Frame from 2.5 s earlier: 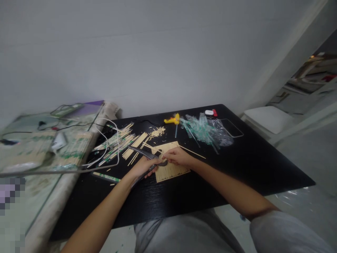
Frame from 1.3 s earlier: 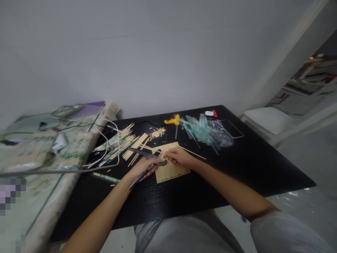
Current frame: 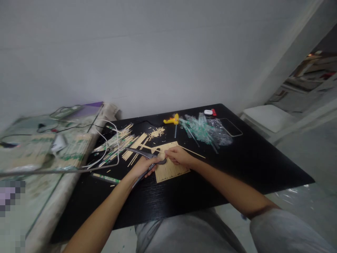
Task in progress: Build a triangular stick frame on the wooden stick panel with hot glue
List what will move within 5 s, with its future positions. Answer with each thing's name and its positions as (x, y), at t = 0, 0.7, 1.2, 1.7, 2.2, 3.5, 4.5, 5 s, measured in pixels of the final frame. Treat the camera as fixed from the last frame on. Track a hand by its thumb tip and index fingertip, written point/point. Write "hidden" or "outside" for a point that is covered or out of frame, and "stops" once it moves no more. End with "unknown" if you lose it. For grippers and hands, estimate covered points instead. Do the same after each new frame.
dark metal cutting pliers: (151, 160) (153, 161) (151, 159) (152, 160) (151, 160) (154, 162) (157, 162) (159, 163)
left hand: (161, 158)/(156, 167) (163, 160)/(158, 170) (161, 157)/(156, 168) (161, 159)/(156, 168) (161, 160)/(156, 168) (164, 161)/(159, 170) stops

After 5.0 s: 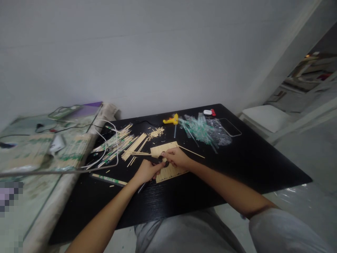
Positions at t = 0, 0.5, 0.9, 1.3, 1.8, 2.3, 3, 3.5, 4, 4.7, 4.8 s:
dark metal cutting pliers: (159, 163) (155, 159) (155, 158) (156, 161) (156, 162) (156, 162) (155, 161) stops
pair of thin wooden sticks: (150, 154) (163, 172) (164, 171) (174, 167) (176, 164) stops
left hand: (166, 163)/(161, 170) (151, 159)/(152, 150) (154, 158)/(149, 149) (157, 154)/(154, 160) (158, 153)/(156, 162) (158, 152)/(155, 160) (157, 152)/(153, 159) (157, 152)/(153, 159) (157, 152)/(153, 159) (155, 150)/(150, 159) (155, 150)/(149, 158)

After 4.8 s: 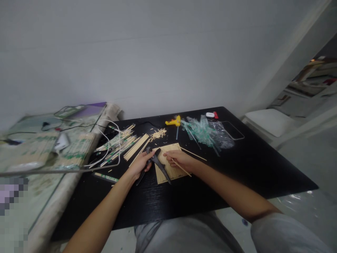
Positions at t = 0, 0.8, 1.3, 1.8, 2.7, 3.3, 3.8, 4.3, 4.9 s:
dark metal cutting pliers: (155, 160) (154, 159) (154, 159) (154, 159) (155, 158) (163, 152) stops
pair of thin wooden sticks: (179, 164) (177, 168) (182, 151) (201, 123) (191, 137) stops
left hand: (157, 150)/(151, 159) (156, 151)/(152, 155) (156, 151)/(152, 156) (156, 151)/(152, 156) (156, 151)/(153, 159) (139, 150)/(138, 151) (141, 153)/(139, 155) (141, 153)/(139, 155) (160, 156)/(156, 162)
right hand: (163, 154)/(164, 156) (164, 152)/(163, 157) (172, 140)/(171, 143) (194, 119)/(193, 117) (159, 162)/(164, 166) (164, 156)/(164, 159) (164, 156)/(163, 159) (165, 156)/(161, 157) (166, 155)/(159, 156)

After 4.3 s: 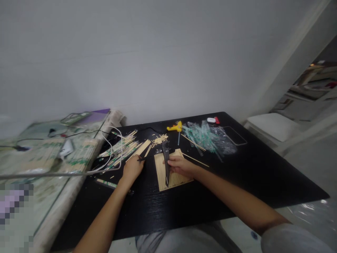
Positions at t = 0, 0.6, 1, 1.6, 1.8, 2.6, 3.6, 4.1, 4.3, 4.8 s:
dark metal cutting pliers: (166, 156) (167, 158) (168, 157) (169, 153) (168, 154) (159, 155) (166, 160) (155, 156) (155, 156) (157, 154)
long thin wooden stick: hidden (154, 174) (171, 179) (178, 172) (176, 174) (170, 172) (177, 154) (164, 147) stops
thin wooden stick: (196, 160) (196, 160) (196, 160) (196, 160) (196, 160) (196, 160) (196, 160) (185, 154) (184, 154) (184, 157)
left hand: (143, 159)/(141, 161) (162, 162)/(158, 169) (152, 153)/(157, 164) (150, 155)/(152, 149) (164, 168)/(155, 149) (154, 165)/(155, 162) (166, 168)/(165, 169) (161, 161)/(157, 166) (161, 161)/(156, 166) (161, 162)/(159, 164)
right hand: (167, 162)/(163, 163) (168, 162)/(161, 162) (170, 159)/(165, 162) (168, 156)/(170, 160) (167, 159)/(168, 160) (167, 163)/(167, 160) (167, 161)/(167, 166) (186, 151)/(185, 150) (182, 153)/(184, 153) (186, 154)/(184, 154)

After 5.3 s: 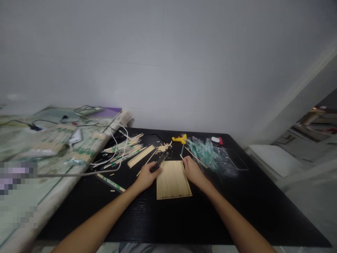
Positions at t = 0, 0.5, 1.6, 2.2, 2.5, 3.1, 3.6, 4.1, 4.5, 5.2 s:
dark metal cutting pliers: (160, 161) (155, 155) (137, 144) (139, 140) (139, 139) (140, 139) (139, 141) (140, 141) stops
long thin wooden stick: (167, 153) (160, 145) (154, 159) (152, 159) (152, 159) (151, 159) (150, 160) (151, 161) (151, 160) (153, 164)
thin wooden stick: (185, 167) (166, 150) (157, 160) (156, 160) (156, 160) (155, 161) (154, 161) (154, 162) (154, 161) (157, 164)
left hand: (162, 168)/(159, 171) (160, 165)/(156, 166) (153, 154)/(146, 154) (153, 152)/(147, 152) (154, 152)/(149, 149) (153, 153)/(148, 151) stops
right hand: (185, 160)/(182, 163) (164, 146)/(167, 147) (152, 164)/(153, 167) (152, 171)/(151, 174) (151, 171)/(150, 174) (151, 171)/(149, 174) (150, 172)/(148, 174) (150, 172)/(147, 174) (150, 173)/(147, 174) (148, 165)/(147, 165)

